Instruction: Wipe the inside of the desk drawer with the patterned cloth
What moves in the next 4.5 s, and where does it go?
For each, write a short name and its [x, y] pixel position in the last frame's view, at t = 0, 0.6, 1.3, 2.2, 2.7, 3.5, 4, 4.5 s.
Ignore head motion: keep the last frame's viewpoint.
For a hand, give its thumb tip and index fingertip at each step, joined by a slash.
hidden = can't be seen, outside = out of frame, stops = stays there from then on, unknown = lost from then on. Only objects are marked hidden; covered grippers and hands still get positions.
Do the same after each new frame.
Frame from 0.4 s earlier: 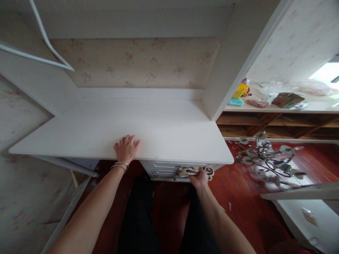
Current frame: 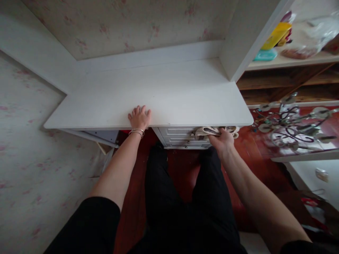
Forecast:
patterned beige cloth: [216, 132] [193, 133] [176, 139] [199, 134] [166, 139] [218, 136] [209, 109] [190, 96]
right hand: [218, 131]/[217, 123] [190, 130]/[191, 125] [177, 137]/[176, 132] [200, 132]/[198, 127] [168, 137]/[167, 132] [221, 137]/[218, 130] [218, 108]/[214, 98] [195, 112]/[194, 112]

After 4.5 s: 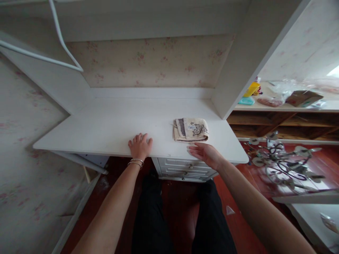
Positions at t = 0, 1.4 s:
right hand: [195, 145]/[194, 144] [232, 140]/[233, 138]

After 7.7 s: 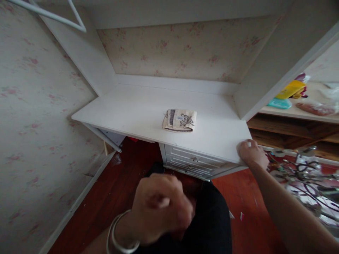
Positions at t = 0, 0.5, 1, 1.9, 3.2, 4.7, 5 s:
patterned beige cloth: [180, 120] [181, 119] [181, 119] [178, 136] [180, 132] [177, 127] [177, 127]
wooden drawer with white front: [196, 157] [196, 157] [196, 157] [196, 157] [196, 157] [196, 161] [198, 176]
left hand: [182, 216]/[185, 207] [192, 138]/[190, 123] [188, 128]/[191, 118] [174, 147]/[182, 136] [176, 140]/[185, 132] [178, 137]/[183, 126] [179, 137]/[183, 126]

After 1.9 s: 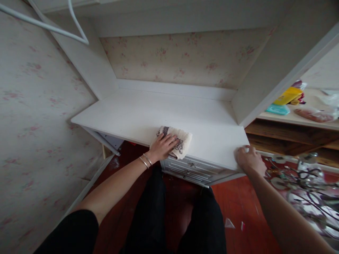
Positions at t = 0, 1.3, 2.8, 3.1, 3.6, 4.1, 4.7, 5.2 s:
patterned beige cloth: [175, 142] [177, 137] [175, 133] [174, 133] [175, 155] [176, 170] [208, 182] [212, 237]
wooden drawer with white front: [193, 164] [193, 164] [193, 167] [195, 183] [193, 212] stops
left hand: [172, 153]/[179, 142] [174, 146]/[183, 138] [176, 143]/[180, 131] [177, 142]/[180, 132] [178, 163]/[184, 156] [179, 178]/[180, 169] [213, 193]/[218, 182] [218, 253]/[214, 244]
right hand: [243, 148]/[247, 148] [243, 148]/[246, 147] [189, 168]/[188, 171] [187, 203]/[185, 207] outside outside outside outside

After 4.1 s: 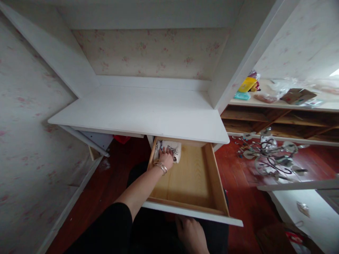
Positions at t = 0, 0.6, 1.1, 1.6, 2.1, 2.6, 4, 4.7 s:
patterned beige cloth: [168, 152] [194, 156] [200, 191] [168, 182] [168, 151] [190, 154] [197, 193] [166, 182]
left hand: [171, 159]/[171, 152] [199, 164]/[202, 156] [206, 203]/[203, 199] [167, 193]/[173, 189] [170, 159]/[175, 151] [196, 163]/[200, 155] [200, 209]/[199, 206] [167, 191]/[172, 186]

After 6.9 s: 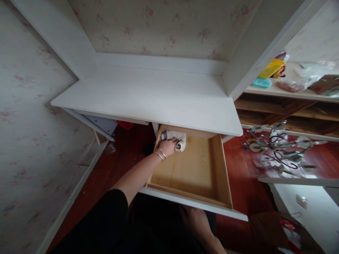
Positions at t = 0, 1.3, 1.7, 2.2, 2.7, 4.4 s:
patterned beige cloth: [173, 140] [200, 178] [172, 167] [176, 141] [201, 150] hidden
left hand: [173, 149]/[179, 144] [202, 190]/[202, 187] [169, 176]/[179, 171] [180, 149]/[185, 143] [208, 159]/[210, 155] unknown

